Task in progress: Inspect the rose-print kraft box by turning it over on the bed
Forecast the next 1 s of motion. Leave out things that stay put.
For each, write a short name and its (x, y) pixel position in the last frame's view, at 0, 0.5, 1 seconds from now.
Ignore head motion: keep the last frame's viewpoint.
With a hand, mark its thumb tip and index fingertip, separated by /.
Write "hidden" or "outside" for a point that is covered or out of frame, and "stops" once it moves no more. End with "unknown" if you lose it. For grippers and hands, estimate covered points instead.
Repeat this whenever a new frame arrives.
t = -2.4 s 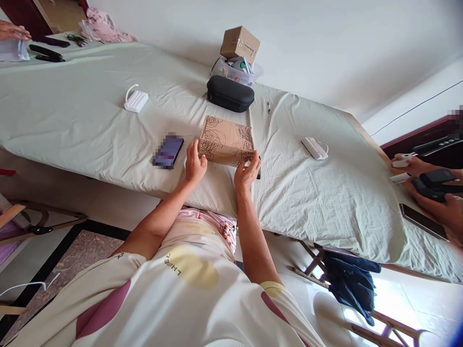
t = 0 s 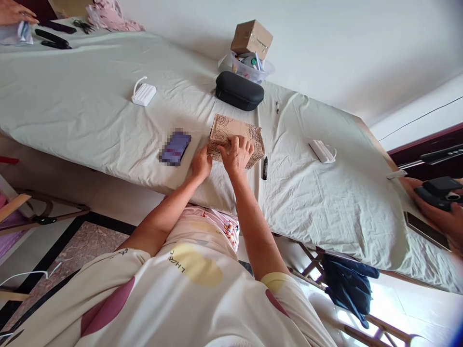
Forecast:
slim black utility knife: (265, 168) (267, 166) (280, 159)
right hand: (221, 143)/(228, 139) (265, 166)/(265, 162) (270, 161)/(278, 156)

